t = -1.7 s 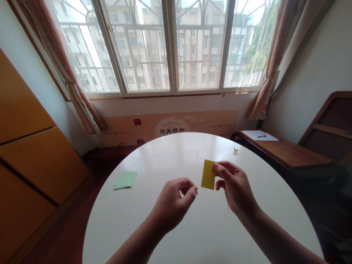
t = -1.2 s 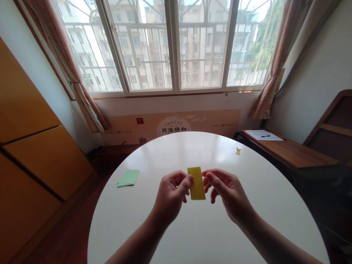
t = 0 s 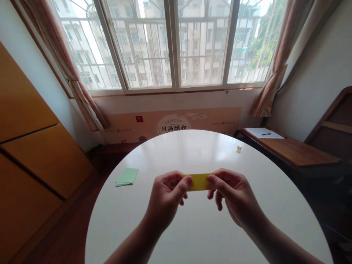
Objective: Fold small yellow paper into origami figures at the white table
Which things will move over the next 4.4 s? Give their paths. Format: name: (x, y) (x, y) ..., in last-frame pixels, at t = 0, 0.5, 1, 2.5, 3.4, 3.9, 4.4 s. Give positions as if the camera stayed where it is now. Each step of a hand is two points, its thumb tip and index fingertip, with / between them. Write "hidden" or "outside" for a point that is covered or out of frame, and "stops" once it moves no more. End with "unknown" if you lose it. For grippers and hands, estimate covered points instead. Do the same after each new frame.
small yellow folded paper: (199, 182) (198, 188) (195, 184) (203, 192) (203, 193) (203, 197) (187, 179)
left hand: (191, 177)/(191, 190) (195, 179)/(197, 185) (196, 177)/(195, 186) (197, 181)/(196, 189) (198, 182)/(198, 185) (196, 183)/(197, 188) (177, 165)/(177, 169)
right hand: (209, 179)/(207, 184) (205, 179)/(208, 188) (201, 177)/(199, 180) (202, 176)/(206, 182) (199, 183)/(200, 186) (197, 186)/(199, 191) (204, 182)/(204, 185)

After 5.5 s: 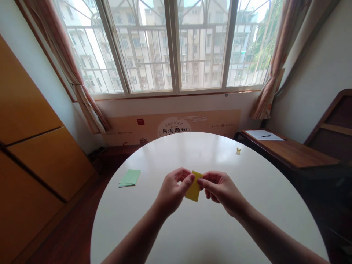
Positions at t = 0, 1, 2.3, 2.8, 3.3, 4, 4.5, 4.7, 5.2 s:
small yellow folded paper: (194, 186) (193, 185) (196, 187) (194, 192) (207, 170) (198, 189) (198, 194) (195, 192) (193, 177)
left hand: (195, 174)/(195, 179) (192, 174)/(191, 184) (195, 182)/(193, 186) (195, 187)/(192, 190) (185, 175)/(183, 179) (195, 182)/(195, 188) (195, 185)/(194, 190) (193, 182)/(191, 188) (187, 172)/(187, 177)
right hand: (197, 178)/(200, 188) (197, 179)/(199, 189) (199, 177)/(200, 182) (196, 182)/(198, 188) (212, 164)/(213, 169) (197, 183)/(199, 187) (202, 189)/(203, 192) (204, 188)/(204, 190) (200, 174)/(199, 176)

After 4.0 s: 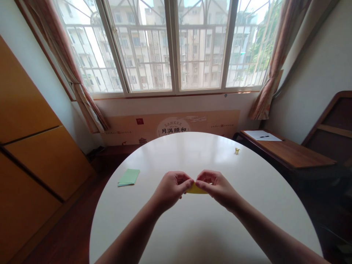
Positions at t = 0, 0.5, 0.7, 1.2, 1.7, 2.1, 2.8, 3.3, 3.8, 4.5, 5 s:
small yellow folded paper: (196, 188) (196, 193) (193, 191) (191, 176) (192, 181) (190, 184) (186, 186) (188, 184) (189, 187) (187, 187) (190, 185)
left hand: (193, 181)/(193, 188) (193, 184)/(192, 190) (191, 181)/(189, 187) (185, 171)/(186, 177) (191, 179)/(190, 185) (192, 178)/(191, 186) (192, 176)/(190, 186) (192, 174)/(190, 183) (194, 176)/(192, 187) (191, 178)/(189, 186) (189, 178)/(189, 186)
right hand: (195, 183)/(197, 187) (199, 189)/(201, 191) (202, 188)/(202, 189) (198, 174)/(197, 176) (194, 179)/(197, 182) (195, 180)/(198, 180) (193, 186)/(191, 185) (194, 184)/(194, 175) (195, 184)/(194, 183) (195, 188)/(192, 190) (195, 181)/(195, 182)

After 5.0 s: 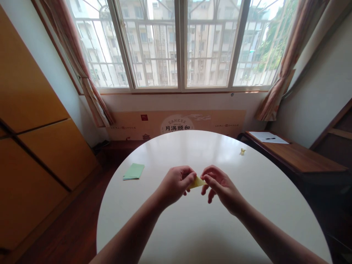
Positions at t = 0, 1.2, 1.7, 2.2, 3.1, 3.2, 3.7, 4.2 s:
right hand: (203, 178)/(202, 180) (199, 181)/(198, 181) (199, 183)/(198, 181) (199, 182)/(199, 182) (198, 181)/(197, 187) (198, 182)/(197, 187) (198, 182)/(200, 188) (200, 182)/(205, 187)

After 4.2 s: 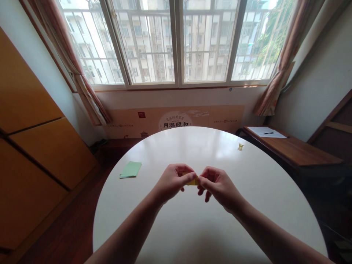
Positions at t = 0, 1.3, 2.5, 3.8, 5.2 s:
right hand: (196, 179)/(201, 184) (196, 180)/(193, 182) (196, 176)/(194, 178) (197, 182)/(196, 183) (198, 177)/(195, 174)

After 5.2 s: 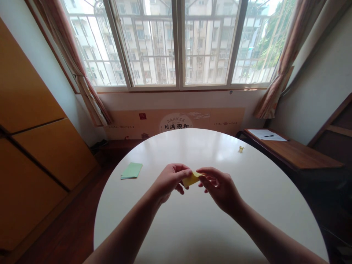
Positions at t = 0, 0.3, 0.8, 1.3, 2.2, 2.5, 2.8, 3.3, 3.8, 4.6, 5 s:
small yellow folded paper: (191, 179) (192, 181) (192, 183) (193, 184) (195, 193) (194, 193) (193, 188) (190, 184) (197, 172) (198, 176) (200, 179)
left hand: (195, 172)/(192, 177) (197, 174)/(195, 180) (197, 175)/(195, 181) (196, 175)/(195, 182) (196, 187)/(198, 192) (194, 186)/(196, 191) (191, 182)/(193, 187) (186, 173)/(188, 179) (198, 173)/(199, 180) (196, 179)/(196, 182) (196, 177)/(195, 178)
right hand: (199, 178)/(196, 175) (200, 178)/(198, 179) (202, 178)/(200, 182) (202, 179)/(201, 183) (199, 188)/(200, 189) (204, 191)/(203, 193) (209, 181)/(209, 183) (195, 182)/(198, 186) (203, 174)/(202, 175) (200, 176)/(201, 179) (200, 176)/(200, 174)

